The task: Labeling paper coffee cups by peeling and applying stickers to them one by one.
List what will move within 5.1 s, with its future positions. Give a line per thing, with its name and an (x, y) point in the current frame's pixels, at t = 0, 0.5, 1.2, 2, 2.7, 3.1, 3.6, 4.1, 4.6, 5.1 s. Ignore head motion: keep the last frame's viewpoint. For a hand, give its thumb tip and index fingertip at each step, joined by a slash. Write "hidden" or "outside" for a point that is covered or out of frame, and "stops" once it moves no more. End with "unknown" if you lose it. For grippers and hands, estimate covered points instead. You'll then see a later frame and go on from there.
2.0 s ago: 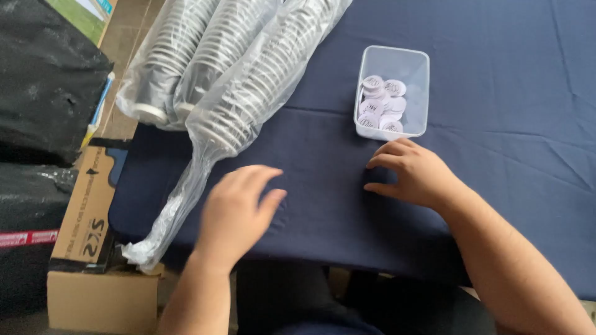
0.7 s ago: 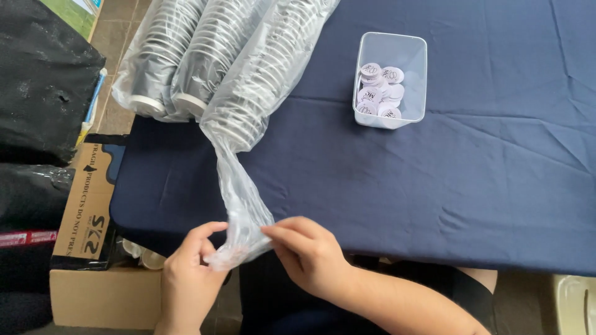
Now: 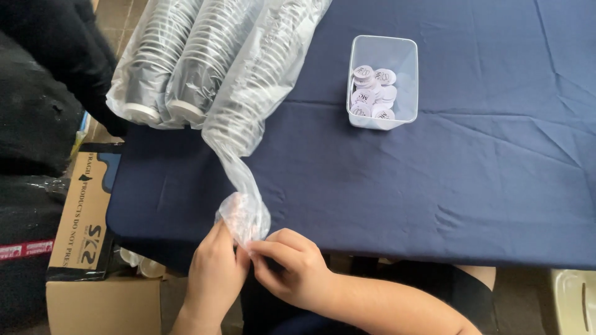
clear plastic sleeve of paper cups: (238, 107) (234, 104) (238, 103) (253, 106) (237, 103) (241, 96) (244, 107) stops
black paper coffee cup: hidden hidden hidden hidden (208, 236) (126, 315) (230, 227) (321, 137) (322, 123) (322, 123)
left hand: (246, 242)/(239, 214) (235, 200)/(233, 208) (229, 190)/(226, 167) (228, 157)/(223, 145) (180, 276)/(187, 217) (46, 285)/(53, 260) (181, 213)/(210, 184) (306, 133)/(315, 117) (302, 92)/(292, 80) (320, 165)/(295, 71)
right hand: (255, 256)/(250, 246) (252, 255)/(242, 248) (234, 250)/(231, 237) (272, 163)/(236, 135) (245, 147)/(212, 131) (245, 144)/(206, 124) (295, 164)/(257, 129) (380, 97)/(372, 92) (362, 116)/(359, 106) (371, 109)/(368, 101)

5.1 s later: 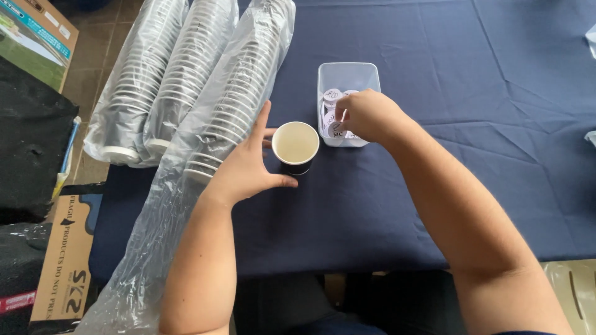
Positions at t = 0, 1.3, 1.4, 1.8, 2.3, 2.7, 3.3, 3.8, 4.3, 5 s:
black paper coffee cup: (295, 148) (311, 138) (311, 138) (310, 134) (310, 121) stops
round white MC logo sticker: hidden hidden hidden hidden (348, 116) (318, 166) (314, 163) stops
clear plastic tub of stickers: (349, 102) (351, 97) (351, 98) (354, 89) (351, 82) stops
left hand: (298, 188)/(265, 103) (316, 163)/(296, 121) (316, 162)/(295, 120) (315, 160)/(294, 118) (314, 145)/(272, 97) (313, 168)/(319, 165) (312, 169)/(312, 162) (314, 171)/(314, 165) stops
right hand: (342, 129)/(339, 121) (355, 113)/(347, 98) (352, 106)/(350, 99) (352, 98)/(350, 95) (359, 114)/(356, 101) (327, 163)/(324, 152) (317, 171)/(311, 160) (316, 169)/(310, 157) (318, 170)/(311, 161) (320, 171)/(312, 161)

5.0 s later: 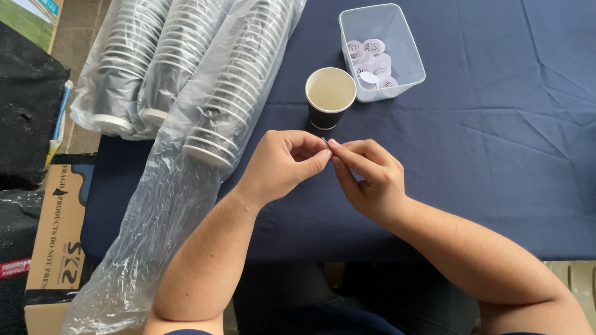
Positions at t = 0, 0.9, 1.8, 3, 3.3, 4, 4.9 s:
round white MC logo sticker: (327, 144) (327, 144) (329, 145) (328, 144) (328, 143) (329, 144) (342, 148)
left hand: (332, 155)/(332, 151) (334, 156)/(334, 151) (336, 157)/(334, 152) (336, 157)/(335, 152) (335, 157)/(334, 152) (340, 158)/(336, 153) (336, 139)/(338, 139)
right hand: (337, 155)/(330, 144) (336, 155)/(331, 145) (340, 155)/(331, 145) (339, 155)/(332, 145) (339, 154)/(331, 145) (342, 154)/(333, 146) (347, 152)/(343, 137)

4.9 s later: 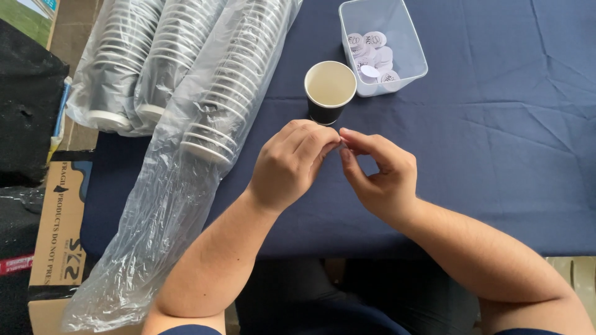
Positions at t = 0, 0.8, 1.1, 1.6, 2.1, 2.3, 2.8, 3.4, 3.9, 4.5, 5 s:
round white MC logo sticker: (342, 144) (339, 147) (340, 147) (344, 148) (346, 143) (346, 148) (330, 122) (330, 124) (331, 128) (339, 136) (333, 125)
left hand: (336, 135)/(338, 136) (339, 137)/(334, 140) (338, 134)/(335, 143) (337, 139)/(337, 143) (342, 148)/(346, 145) (344, 148)/(346, 142) (339, 139)/(335, 131) stops
right hand: (347, 148)/(343, 133) (348, 149)/(341, 137) (349, 149)/(343, 136) (352, 145)/(345, 134) (354, 133)/(353, 128) (350, 139)/(346, 137) (333, 163)/(332, 124) (334, 162)/(331, 127) (345, 149)/(335, 127) (343, 147)/(339, 136) (345, 149)/(334, 123)

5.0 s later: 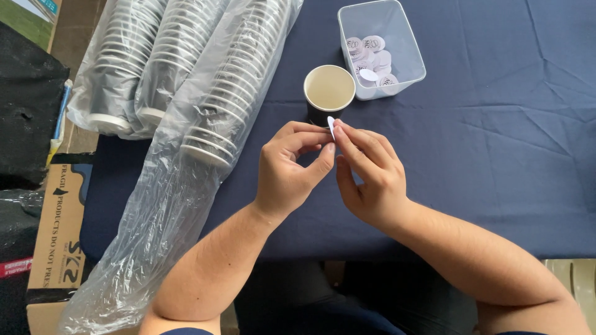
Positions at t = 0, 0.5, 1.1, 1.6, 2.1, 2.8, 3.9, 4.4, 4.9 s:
round white MC logo sticker: (332, 128) (331, 131) (333, 134) (334, 135) (336, 135) (332, 134) (333, 142) (334, 139) (345, 163)
round white sticker backing paper: hidden hidden hidden hidden hidden hidden (362, 131) (358, 146) (358, 146)
left hand: (337, 144)/(335, 138) (337, 147)/(333, 142) (338, 148)/(336, 145) (340, 149)/(338, 144) (341, 146)/(339, 143) (341, 149)/(336, 147) (325, 146)/(321, 149) (323, 144)/(321, 145) (330, 154)/(334, 151)
right hand: (343, 152)/(332, 126) (343, 150)/(332, 131) (346, 146)/(336, 136) (346, 147)/(336, 136) (347, 145)/(338, 135) (343, 145)/(333, 137) (377, 121)/(372, 123) (359, 128)/(359, 121) (344, 150)/(338, 162)

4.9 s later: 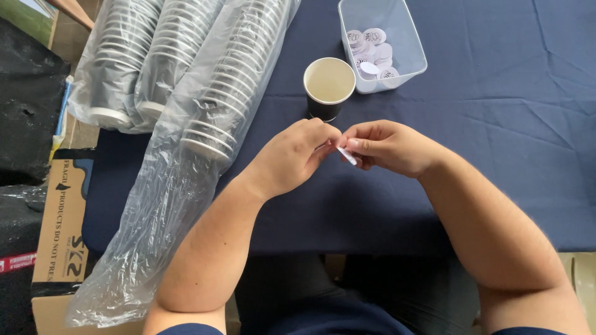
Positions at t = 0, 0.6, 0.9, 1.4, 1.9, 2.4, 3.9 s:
black paper coffee cup: (328, 88) (328, 88) (327, 93) (329, 109) stops
round white MC logo sticker: (346, 155) (341, 148) (338, 140) (339, 125) (339, 122) (337, 120) (334, 123)
left hand: (331, 145)/(335, 143) (326, 126)/(293, 66) (329, 120)/(306, 79) (334, 116)/(328, 84) (315, 108)/(326, 84) (316, 105)/(329, 82) (326, 114)/(326, 84)
right hand: (345, 142)/(340, 154) (347, 147)/(348, 145) (345, 135)/(345, 135) (348, 121)/(349, 119) (349, 119)/(354, 116) (346, 118)/(353, 116) (355, 110)/(365, 108)

